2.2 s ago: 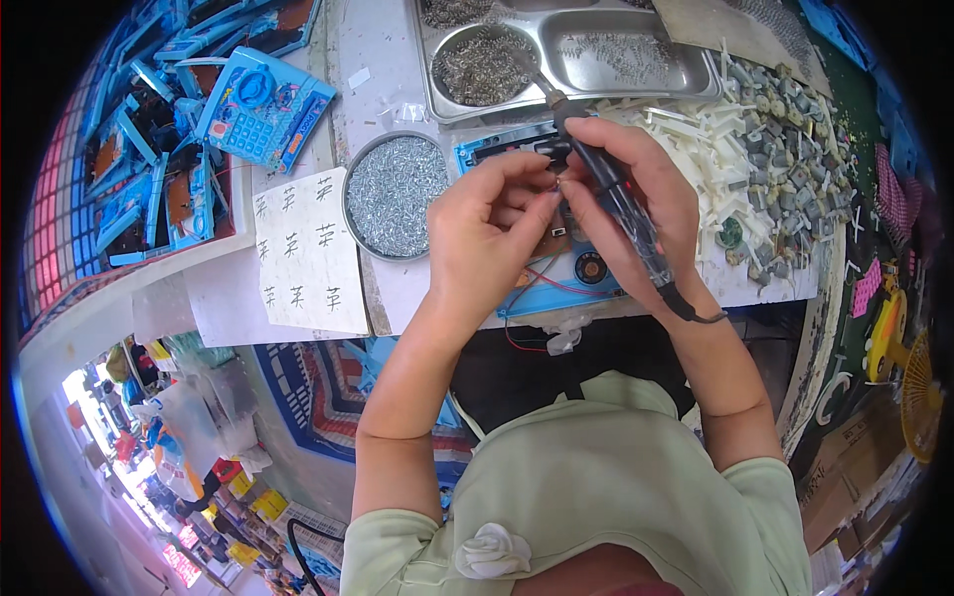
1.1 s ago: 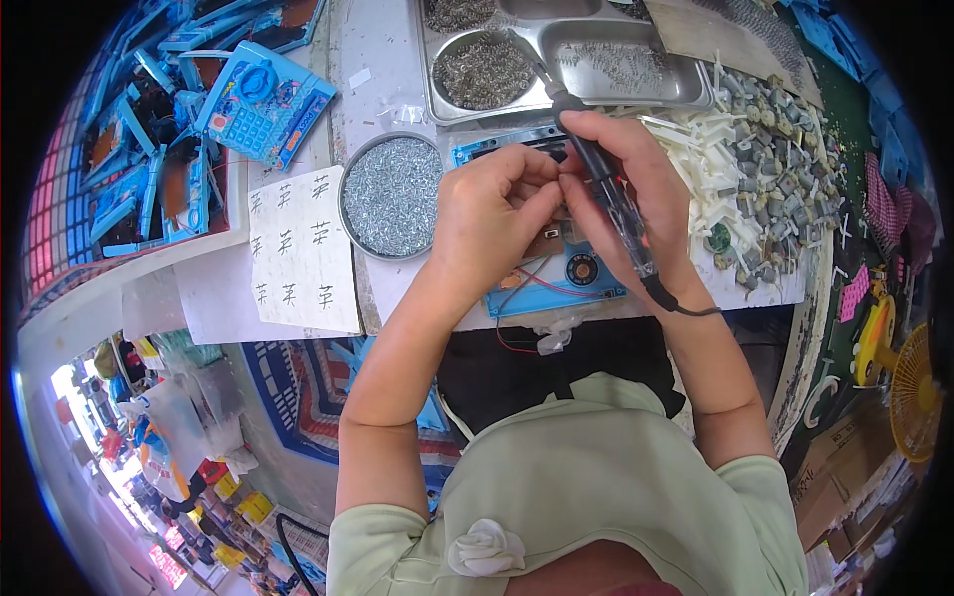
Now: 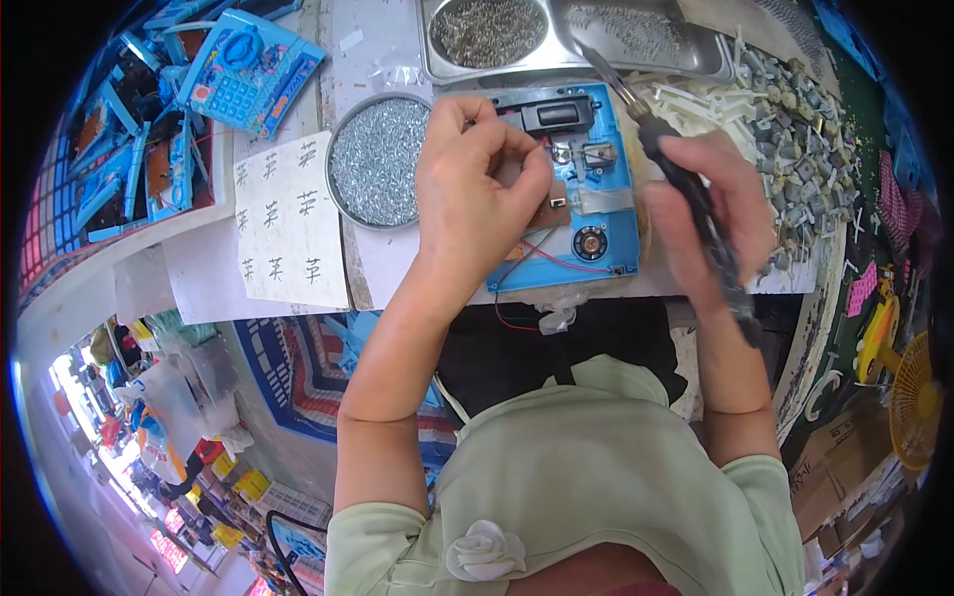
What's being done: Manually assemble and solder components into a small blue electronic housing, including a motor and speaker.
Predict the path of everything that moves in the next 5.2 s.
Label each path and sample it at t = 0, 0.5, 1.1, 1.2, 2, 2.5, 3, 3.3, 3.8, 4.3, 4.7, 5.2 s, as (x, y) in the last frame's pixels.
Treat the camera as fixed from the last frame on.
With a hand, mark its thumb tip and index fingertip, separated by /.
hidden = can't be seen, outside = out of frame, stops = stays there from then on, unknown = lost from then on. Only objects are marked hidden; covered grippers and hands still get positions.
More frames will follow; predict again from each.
black soldering iron: (687, 182) (666, 239) (660, 233) (658, 233) (673, 233) (662, 225) (674, 234) (665, 226) (665, 230) (679, 235) (677, 230) (664, 222)
right hand: (639, 186)/(665, 134) (633, 237)/(652, 199) (625, 229)/(641, 197) (625, 229)/(639, 198) (643, 230)/(652, 200) (633, 222)/(637, 191) (643, 230)/(652, 198) (636, 223)/(642, 193) (634, 227)/(642, 200) (647, 231)/(658, 201) (649, 225)/(657, 198) (637, 216)/(636, 191)

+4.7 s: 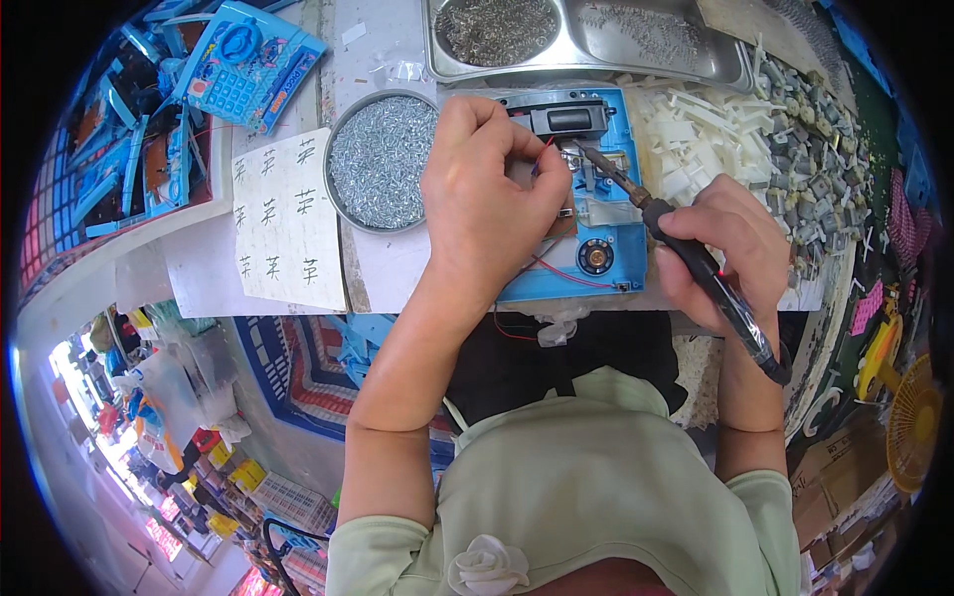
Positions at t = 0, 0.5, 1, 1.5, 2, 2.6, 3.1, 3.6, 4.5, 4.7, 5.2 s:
black soldering iron: (689, 249) (675, 239) (674, 239) (704, 265) (717, 264) (746, 265) (756, 264) (755, 270) (749, 252) (749, 250) (756, 253)
left hand: (544, 155)/(531, 155) (545, 156)/(532, 155) (544, 154)/(531, 153) (544, 153)/(530, 154) (543, 157)/(528, 155) (585, 162)/(587, 149) (568, 172)/(568, 156) (601, 220)/(615, 206) (557, 164)/(572, 155) (560, 167)/(579, 158) (567, 177)/(593, 167)
right hand: (659, 242)/(669, 216) (647, 231)/(648, 206) (649, 234)/(652, 206) (674, 256)/(687, 230) (685, 256)/(704, 229) (714, 255)/(737, 227) (725, 253)/(749, 227) (727, 260)/(750, 233) (722, 250)/(744, 219) (720, 247)/(741, 216) unknown

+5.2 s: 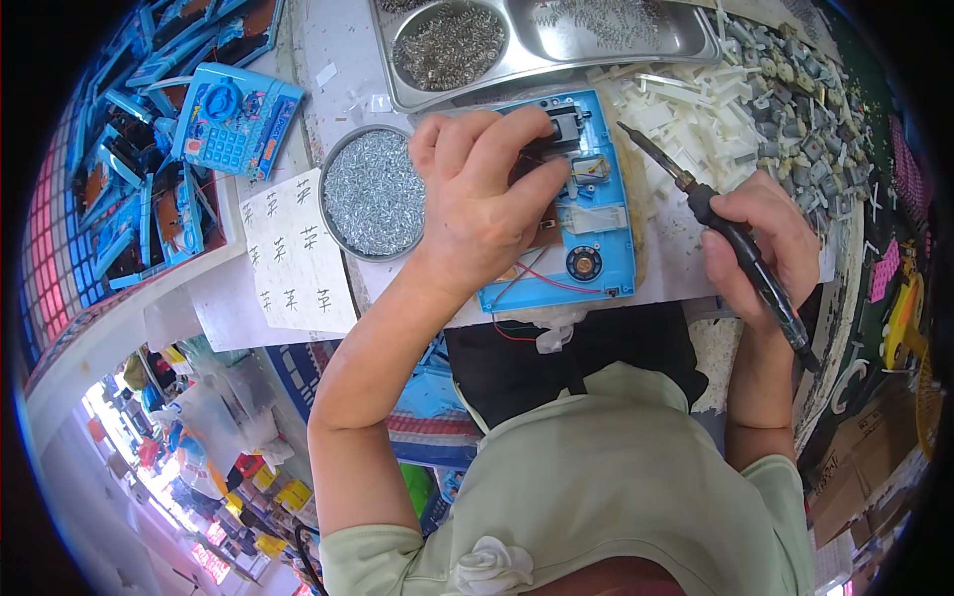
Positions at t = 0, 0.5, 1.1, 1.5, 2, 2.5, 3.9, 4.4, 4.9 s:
black soldering iron: (742, 234) (750, 236) (751, 215) (649, 192) (727, 305) (711, 295) (742, 293) (739, 295) (717, 302)
left hand: (542, 183)/(562, 171) (498, 195)/(486, 165) (564, 215)/(573, 199) (578, 219)/(574, 205) (551, 246)/(561, 237) stops

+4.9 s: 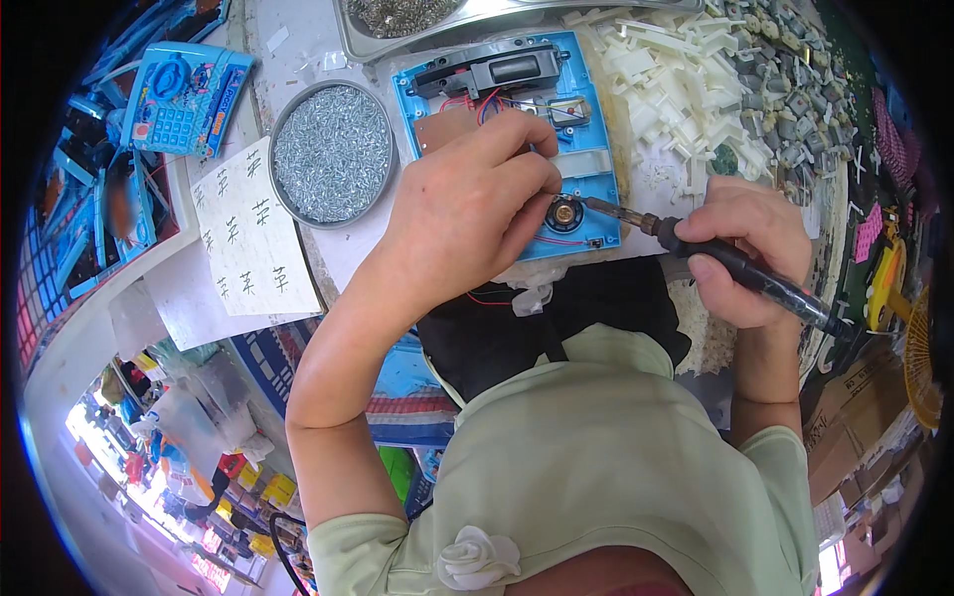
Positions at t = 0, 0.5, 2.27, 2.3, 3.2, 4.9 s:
left hand: (527, 199)/(543, 187) (527, 199)/(543, 187) (519, 153)/(536, 130) (518, 154)/(535, 130) (535, 146)/(554, 110) (543, 69)/(566, 35)
right hand: (691, 262)/(690, 226) (684, 253)/(680, 221) (597, 112)/(621, 106) (589, 109)/(618, 105) (595, 104)/(613, 107) unknown

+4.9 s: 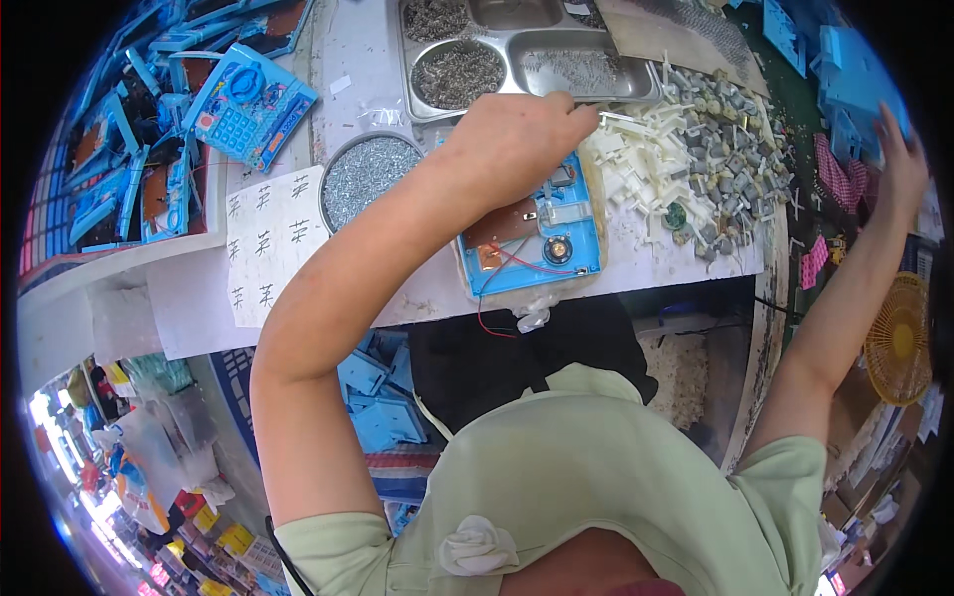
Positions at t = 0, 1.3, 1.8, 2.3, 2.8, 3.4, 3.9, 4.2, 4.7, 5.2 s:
blue plastic back cover: (856, 82) (527, 199) (532, 199) (522, 207) stops
left hand: (553, 147)/(572, 123) (493, 213)/(454, 155) (502, 208)/(469, 150) (485, 243)/(455, 199) (378, 214)/(370, 211) (360, 184)/(353, 196) (430, 198)/(431, 199) (448, 174)/(444, 176) (457, 180)/(434, 174) (360, 183)/(355, 182)

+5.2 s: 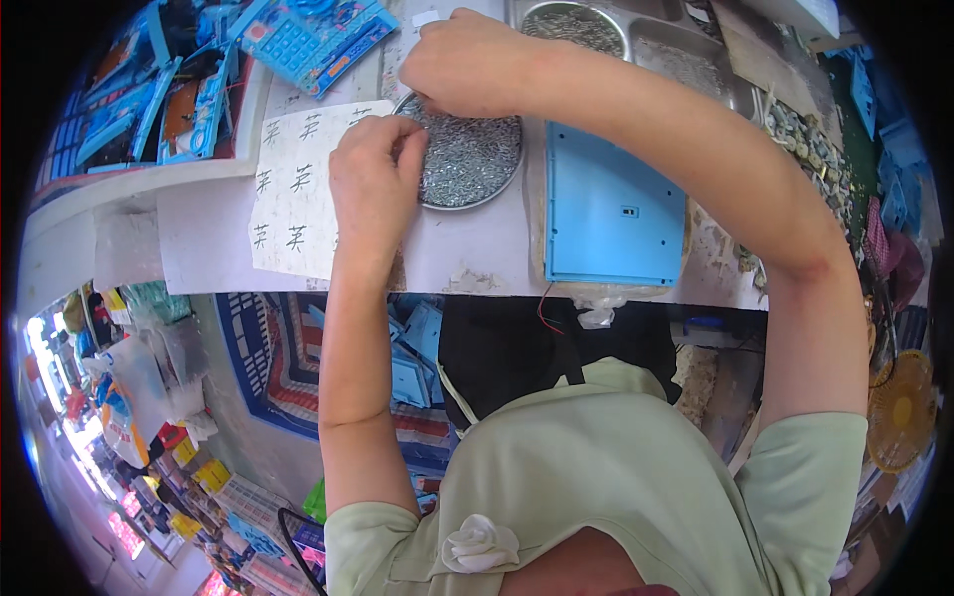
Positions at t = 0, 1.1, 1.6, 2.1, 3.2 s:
left hand: (421, 136)/(415, 134) (652, 246)/(655, 237) (484, 149)/(474, 131) (450, 134)/(435, 136) (617, 248)/(625, 276)
right hand: (436, 91)/(441, 82) (662, 197)/(669, 183) (790, 73)/(781, 54) unknown

